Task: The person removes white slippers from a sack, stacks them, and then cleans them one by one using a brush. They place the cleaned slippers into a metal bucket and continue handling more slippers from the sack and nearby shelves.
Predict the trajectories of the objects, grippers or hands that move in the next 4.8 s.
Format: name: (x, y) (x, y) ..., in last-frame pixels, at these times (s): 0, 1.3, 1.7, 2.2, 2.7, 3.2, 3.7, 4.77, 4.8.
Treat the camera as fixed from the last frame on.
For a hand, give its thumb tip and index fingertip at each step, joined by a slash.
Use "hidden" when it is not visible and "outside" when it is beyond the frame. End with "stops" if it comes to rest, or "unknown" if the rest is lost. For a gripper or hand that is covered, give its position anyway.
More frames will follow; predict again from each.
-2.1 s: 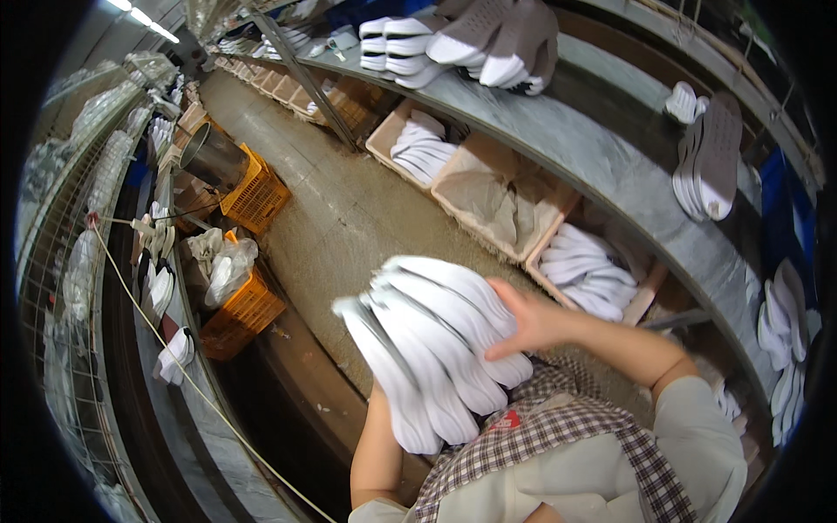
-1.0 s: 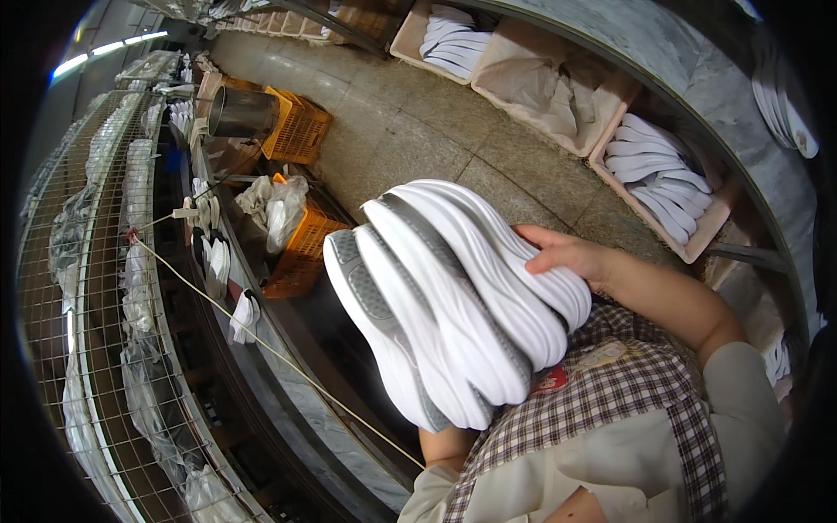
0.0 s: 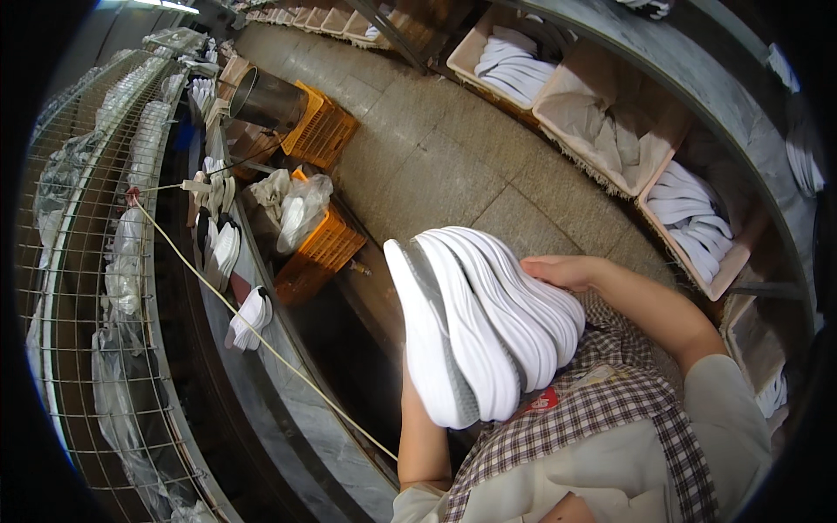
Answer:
stack of white shoe soles: (481, 324) (358, 152) (325, 133) (271, 96) (253, 64) (229, 88) (254, 96) (242, 97) (241, 97)
left hand: (426, 310)/(436, 287) (316, 179)/(328, 168) (293, 156)/(300, 147) (266, 117)/(272, 120) (247, 82)/(253, 83) (225, 101)/(221, 104) (250, 109)/(243, 107) (232, 111)/(226, 108) (230, 111)/(225, 109)
right hand: (517, 269)/(506, 273) (353, 143)/(366, 160) (328, 107)/(336, 121) (281, 68)/(291, 73) (257, 56)/(269, 53) (283, 67)/(287, 67) (290, 78)/(296, 75) (298, 82)/(304, 80) (298, 83)/(304, 80)

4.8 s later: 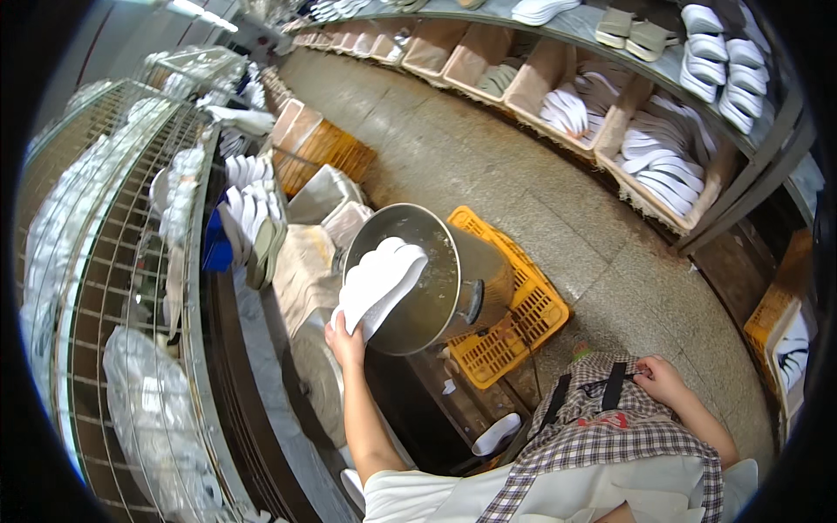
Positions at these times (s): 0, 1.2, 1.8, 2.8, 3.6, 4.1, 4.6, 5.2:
stack of white shoe soles: (382, 284) (689, 215) hidden hidden hidden hidden hidden hidden
left hand: (361, 324)/(341, 311) (648, 279)/(626, 254) unknown
right hand: (637, 381)/(640, 367) (711, 430)/(715, 422) outside outside unknown

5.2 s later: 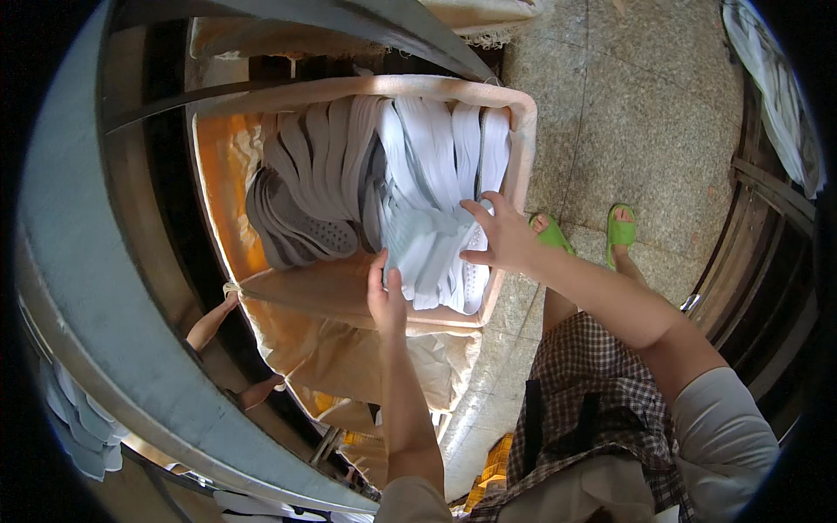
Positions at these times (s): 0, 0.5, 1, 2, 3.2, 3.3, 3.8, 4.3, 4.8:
stack of white shoe soles: (432, 259) (413, 288) stops
stack of white shoe soles: (76, 421) (76, 421) (76, 421) outside (690, 504) (689, 515) outside outside (132, 383)
left hand: (382, 261)/(384, 248) (356, 253)/(361, 244) (168, 455)/(182, 371) outside outside unknown
right hand: (462, 251)/(459, 196) (573, 287)/(579, 253) (662, 326)/(668, 299) outside/(469, 497) (751, 475)/(702, 464) unknown

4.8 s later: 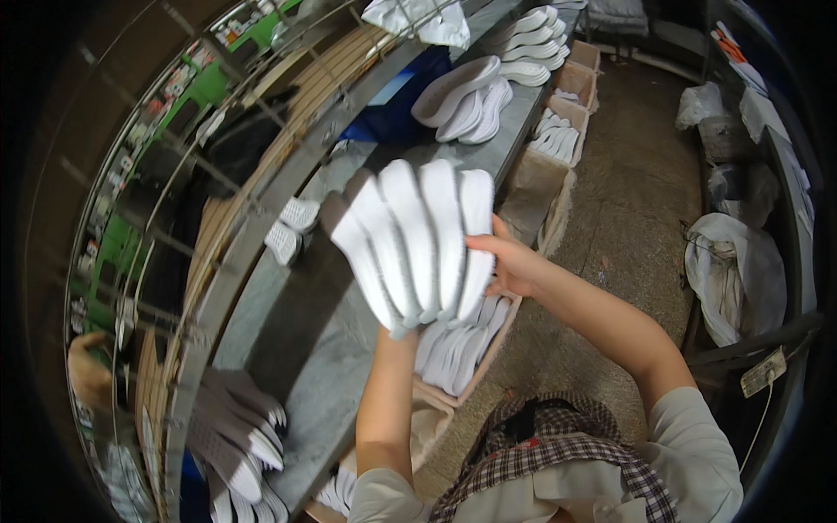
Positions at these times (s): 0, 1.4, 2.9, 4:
stack of white shoe soles: (416, 246) (525, 302) (558, 360) (530, 381)
left hand: (396, 255)/(400, 232) (527, 285)/(550, 284) (536, 349)/(533, 330) (518, 379)/(532, 346)
right hand: (469, 240)/(481, 216) (584, 291)/(555, 311) (641, 347)/(629, 300) (616, 374)/(581, 345)

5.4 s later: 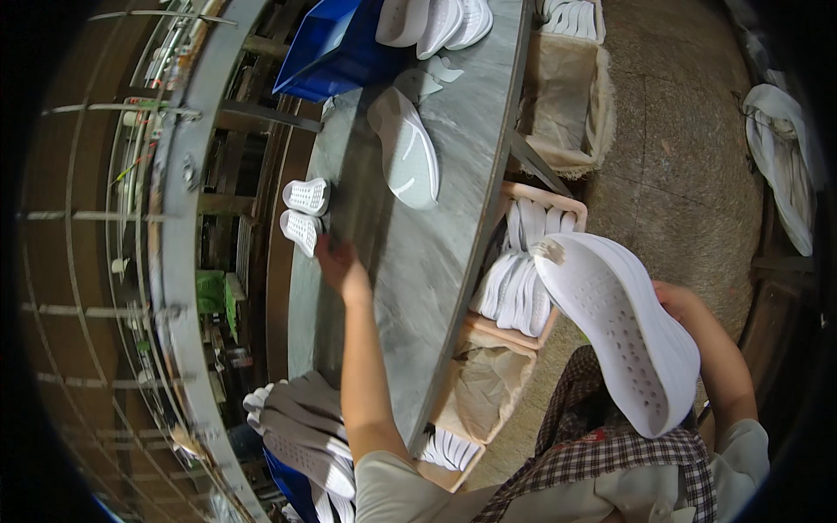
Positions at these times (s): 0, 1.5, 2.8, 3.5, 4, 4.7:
stack of white shoe soles: (621, 327) (679, 357) (546, 291) (531, 238) (524, 239) (524, 239)
white sole with pale green tread: (405, 148) (405, 148) (405, 148) (405, 148) (405, 148) (487, 312)
single white shoe sole: (306, 196) (673, 404) hidden hidden hidden hidden
left hand: (349, 242)/(323, 233) (574, 358)/(564, 333) (519, 344)/(494, 319) (513, 270)/(502, 247) (554, 294)/(539, 273) (432, 316)/(277, 289)
right hand: (646, 300)/(617, 279) (671, 320)/(657, 334) (629, 255)/(621, 260) (662, 345)/(664, 350) (670, 329)/(672, 330) (687, 295)/(696, 260)

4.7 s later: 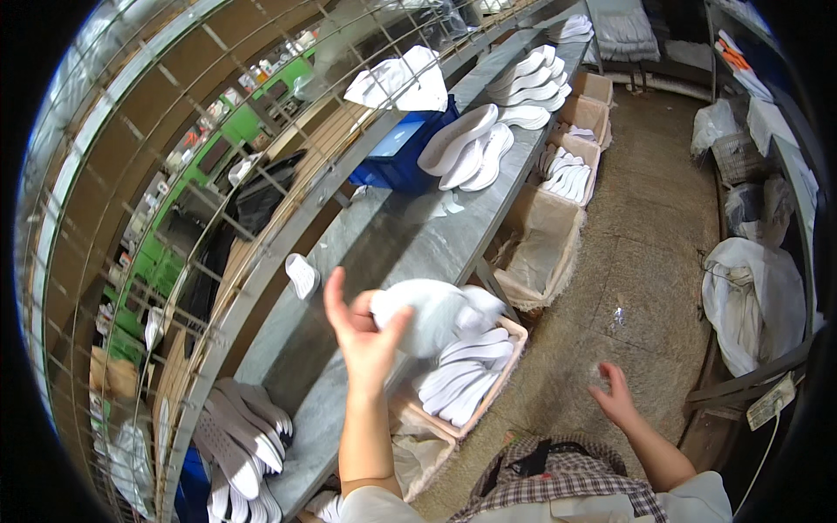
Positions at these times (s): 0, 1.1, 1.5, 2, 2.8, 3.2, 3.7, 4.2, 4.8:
white sole with pale green tread: (434, 314) (547, 425) (472, 473) outside outside outside outside outside outside
left hand: (407, 313)/(337, 272) (542, 475)/(538, 448) (475, 510)/(460, 487) outside outside outside outside outside unknown
right hand: (588, 391)/(601, 367) (566, 431)/(571, 399) (508, 473)/(497, 447) outside outside outside outside/(214, 520) (207, 522)/(205, 518) unknown

